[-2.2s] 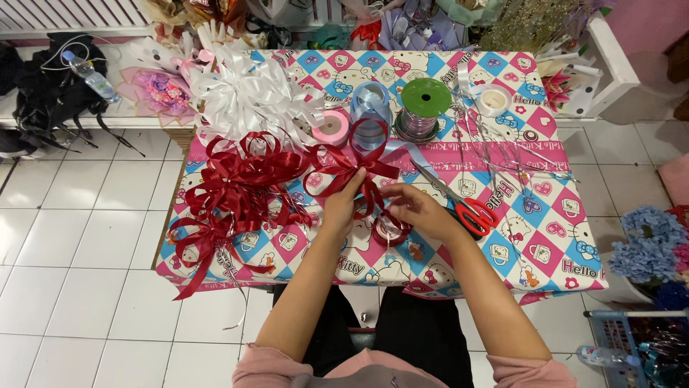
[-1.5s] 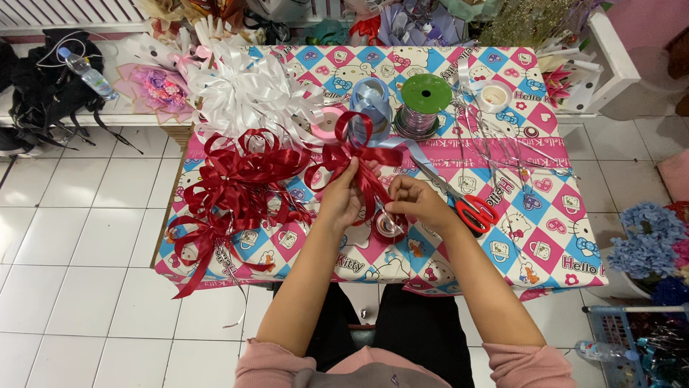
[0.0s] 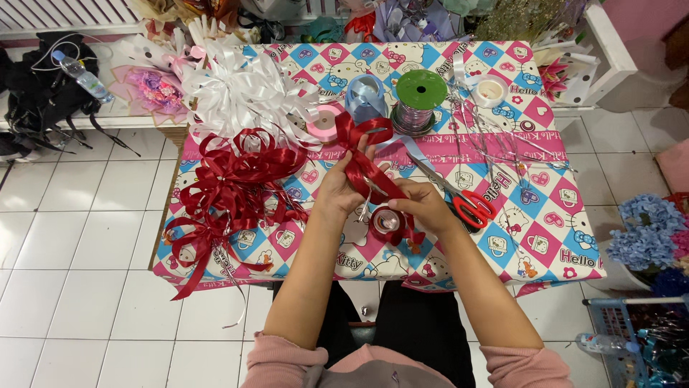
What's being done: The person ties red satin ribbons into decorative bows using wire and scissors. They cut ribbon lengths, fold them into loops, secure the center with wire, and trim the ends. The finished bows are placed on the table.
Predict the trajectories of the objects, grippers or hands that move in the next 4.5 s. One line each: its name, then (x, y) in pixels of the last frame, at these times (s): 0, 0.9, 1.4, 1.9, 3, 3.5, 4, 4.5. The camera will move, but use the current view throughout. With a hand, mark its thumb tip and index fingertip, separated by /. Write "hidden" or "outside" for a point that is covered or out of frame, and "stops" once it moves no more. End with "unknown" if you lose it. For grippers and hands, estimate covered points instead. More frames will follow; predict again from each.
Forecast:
red satin bow tied with silver wire: (355, 151) (345, 150) (340, 164) (344, 169) stops
red-handled scissors: (453, 195) (453, 195) (453, 195) (453, 195) (439, 220) stops
left hand: (351, 154)/(363, 143) (337, 150)/(350, 139) (349, 182)/(325, 182) (397, 211)/(397, 199) (369, 195)/(368, 172) (372, 203)/(369, 173) stops
right hand: (383, 205)/(407, 213) (406, 209)/(417, 205) (400, 199)/(409, 202) (396, 229)/(400, 211) (438, 236)/(447, 230) (435, 245)/(446, 237) stops

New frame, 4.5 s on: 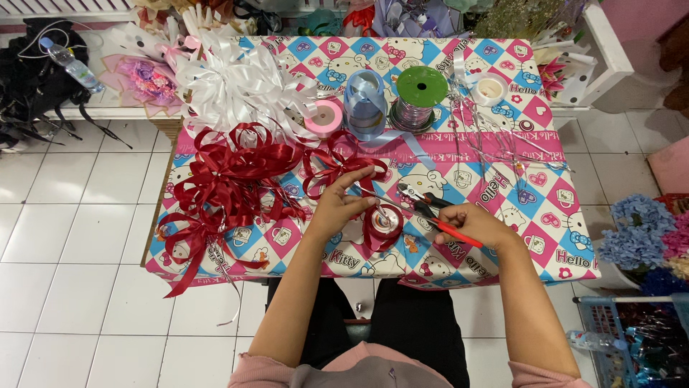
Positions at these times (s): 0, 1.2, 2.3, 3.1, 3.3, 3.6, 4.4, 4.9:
red satin bow tied with silver wire: (342, 166) (339, 167) (230, 147) stops
red-handled scissors: (436, 223) (463, 203) stops
length of red satin ribbon: hidden (394, 258) (394, 258) (394, 258) (394, 258) (414, 261) (407, 228) (398, 226)
left hand: (375, 202)/(370, 168) (373, 232)/(380, 219) (366, 228)/(373, 214) (366, 232)/(378, 219) (363, 234)/(378, 219) (375, 232)/(381, 222) (383, 237)/(376, 229) (381, 242)/(379, 237)
right hand: (433, 244)/(448, 235) (380, 169)/(394, 159) (374, 187)/(373, 180) (406, 241)/(406, 210) (409, 236)/(409, 208) (410, 226)/(414, 207) (409, 227)/(405, 211) (408, 223)/(411, 206)

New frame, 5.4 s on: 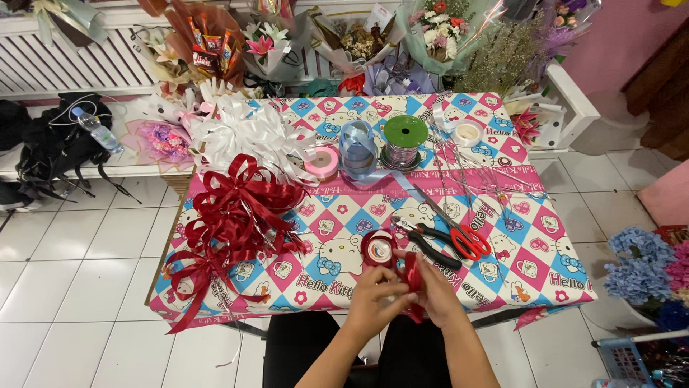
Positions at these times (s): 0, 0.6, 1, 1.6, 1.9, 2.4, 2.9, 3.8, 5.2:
length of red satin ribbon: (411, 275) (424, 258) (455, 273) (511, 273) (442, 247) (391, 283) (451, 283) (394, 279) (402, 253)
left hand: (414, 296)/(411, 291) (386, 287)/(350, 253) (416, 283)/(411, 267) (363, 242)/(371, 234) (358, 252)/(369, 257) (394, 289)/(392, 290) (323, 264)/(321, 270) (385, 285)/(379, 280) (383, 282)/(391, 266)
right hand: (419, 252)/(396, 250) (425, 263)/(425, 246) (454, 284)/(458, 267) (523, 284)/(530, 275) (453, 233)/(446, 236) (391, 287)/(392, 298) (596, 297)/(566, 313) (399, 268)/(397, 281) (402, 258)/(405, 252)

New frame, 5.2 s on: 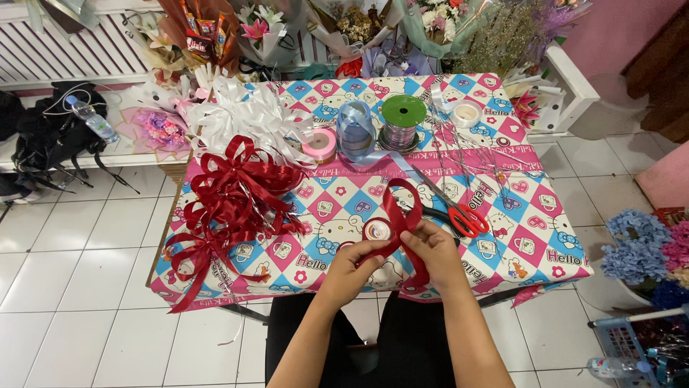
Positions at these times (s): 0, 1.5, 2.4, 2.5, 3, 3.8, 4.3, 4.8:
length of red satin ribbon: (401, 228) (395, 232) (388, 235) (387, 235) (391, 234) (376, 232) (361, 222) (357, 220)
left hand: (383, 257)/(390, 242) (395, 243)/(393, 235) (386, 243)/(386, 233) (387, 243)/(385, 229) (389, 245)/(376, 212) (380, 231)/(378, 229) (363, 222)/(360, 216) (356, 221)/(351, 214)
right hand: (401, 234)/(404, 228) (405, 251)/(406, 245) (391, 253)/(392, 239) (394, 255)/(396, 242) (392, 249)/(391, 240) (398, 247)/(399, 242) (438, 236)/(441, 217) (446, 222)/(451, 208)

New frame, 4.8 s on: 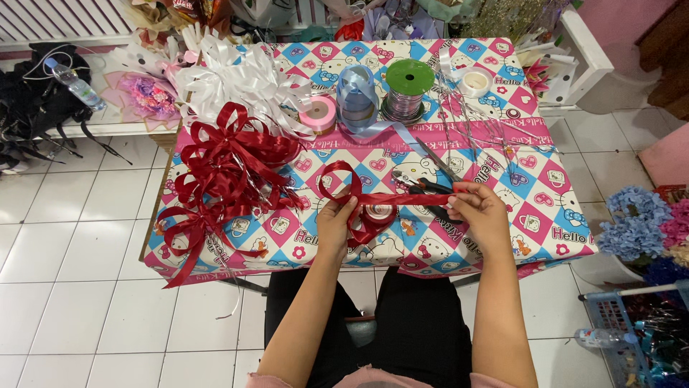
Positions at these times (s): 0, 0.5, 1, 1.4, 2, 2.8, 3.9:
length of red satin ribbon: (357, 197) (357, 198) (353, 183) (351, 175) (350, 162) (342, 151) (380, 196)
left hand: (356, 198)/(351, 190) (358, 198)/(349, 189) (357, 181)/(346, 172) (356, 174)/(347, 166) (352, 163)/(343, 156) (346, 155)/(335, 149) (381, 195)/(377, 187)
right hand: (451, 200)/(456, 185) (448, 199)/(455, 187) (363, 229)/(372, 229) (366, 210)/(390, 200) (388, 206)/(391, 201) (369, 227)/(373, 215) (387, 198)/(388, 191)

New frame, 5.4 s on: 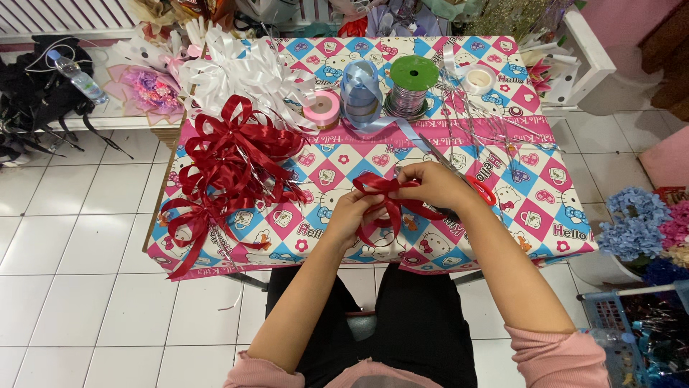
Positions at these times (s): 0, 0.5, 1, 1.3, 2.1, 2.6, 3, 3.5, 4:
length of red satin ribbon: (389, 192) (387, 195) (386, 196) (387, 197) (390, 209) (395, 198) (391, 193) stops
left hand: (382, 199)/(383, 192) (381, 193)/(384, 190) (386, 199)/(383, 197) (387, 200)/(383, 199) (390, 218)/(389, 212) (393, 204)/(389, 195) (390, 198)/(381, 189) stops
right hand: (394, 196)/(397, 192) (391, 199)/(399, 197) (389, 200)/(395, 198) (390, 202)/(396, 200) (423, 154)/(421, 154) (407, 166)/(403, 176) (408, 194)/(404, 183) (388, 201)/(390, 187) (391, 202)/(397, 184)

